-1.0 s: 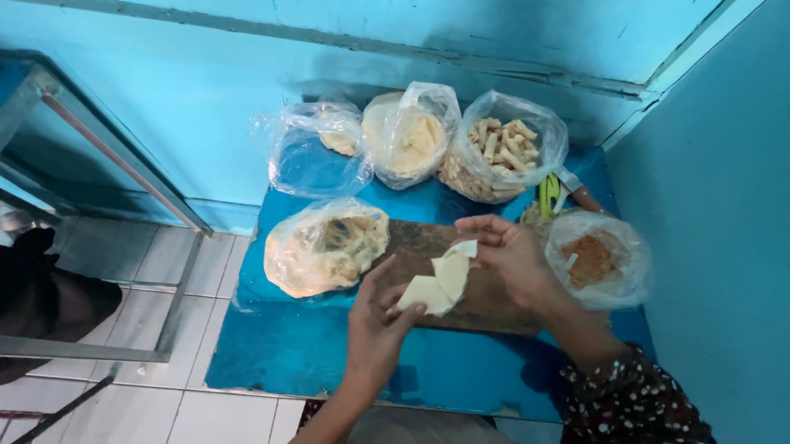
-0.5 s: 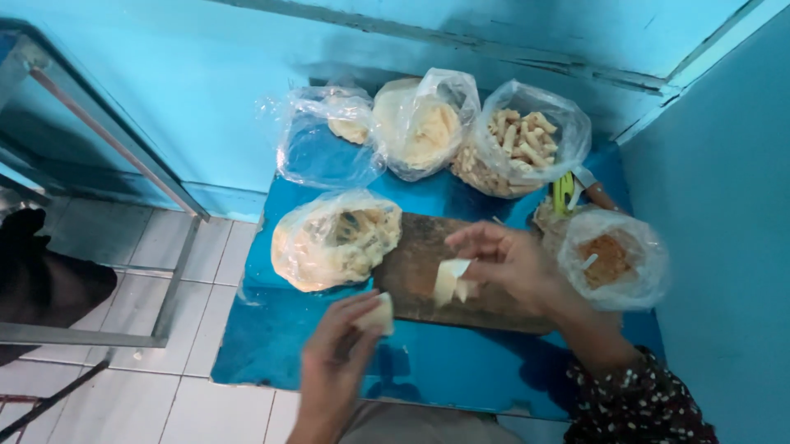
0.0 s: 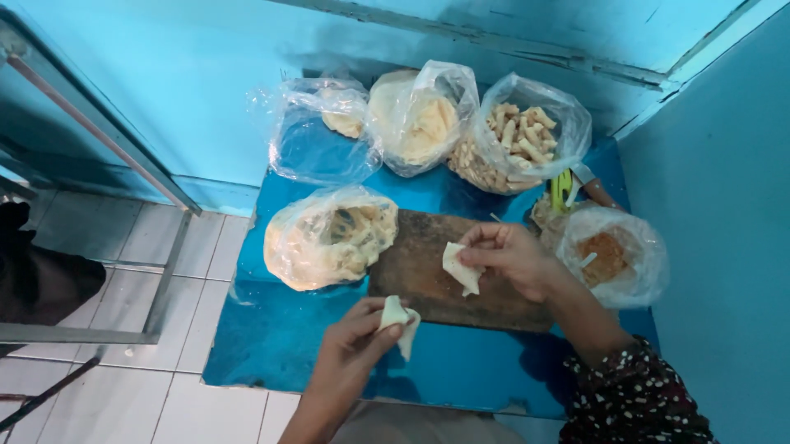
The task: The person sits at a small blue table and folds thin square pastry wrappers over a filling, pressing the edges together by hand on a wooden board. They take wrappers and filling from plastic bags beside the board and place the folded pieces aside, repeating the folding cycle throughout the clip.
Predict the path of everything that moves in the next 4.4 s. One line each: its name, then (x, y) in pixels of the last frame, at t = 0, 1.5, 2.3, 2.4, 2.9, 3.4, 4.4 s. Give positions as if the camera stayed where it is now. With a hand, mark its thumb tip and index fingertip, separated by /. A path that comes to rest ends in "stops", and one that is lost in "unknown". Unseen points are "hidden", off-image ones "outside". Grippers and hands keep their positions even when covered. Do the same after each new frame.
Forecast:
thin triangular pastry wrapper: (462, 268) (422, 259) stops
thin triangular pastry wrapper: hidden hidden (452, 298) (458, 278) (412, 291) stops
thin triangular pastry wrapper: (400, 323) (418, 353) (429, 353) (415, 352) (386, 357) (405, 337) (414, 313)
left hand: (396, 332)/(408, 322) (402, 342)/(428, 353) (426, 345)/(435, 342) (409, 344)/(418, 341) (368, 358)/(384, 345) (386, 343)/(390, 318) (410, 332)/(385, 289)
right hand: (464, 252)/(463, 249) (456, 261)/(454, 229) (459, 292)/(446, 255) (466, 276)/(454, 239) (431, 291)/(425, 254) (430, 314)/(411, 274) (425, 321)/(417, 292)

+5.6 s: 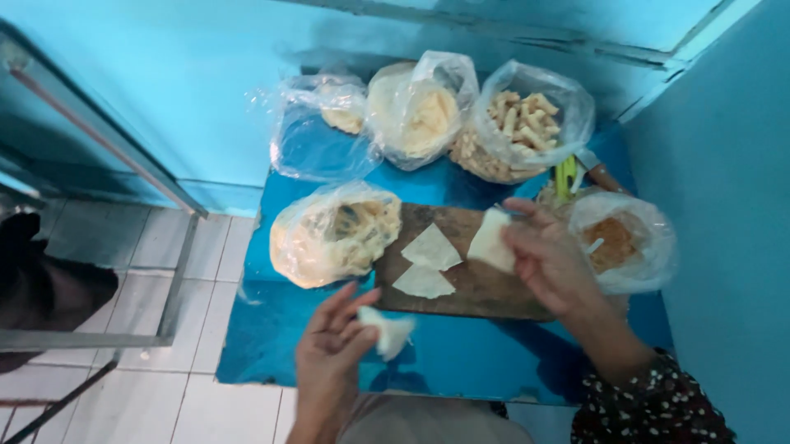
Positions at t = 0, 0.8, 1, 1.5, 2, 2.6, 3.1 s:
thin triangular pastry wrapper: (388, 332) (453, 334) (451, 331) (460, 320) (538, 302) (536, 303) (491, 286)
left hand: (373, 332)/(353, 288) (439, 337)/(435, 291) (441, 332)/(438, 287) (449, 322)/(448, 275) (391, 309)/(380, 263) (429, 311)/(427, 272) (479, 281)/(477, 245)
right hand: (510, 232)/(512, 205) (495, 251)/(500, 214) (504, 242)/(505, 211) (484, 319)/(463, 265) (539, 297)/(542, 258) (540, 310)/(531, 271) (504, 294)/(498, 241)

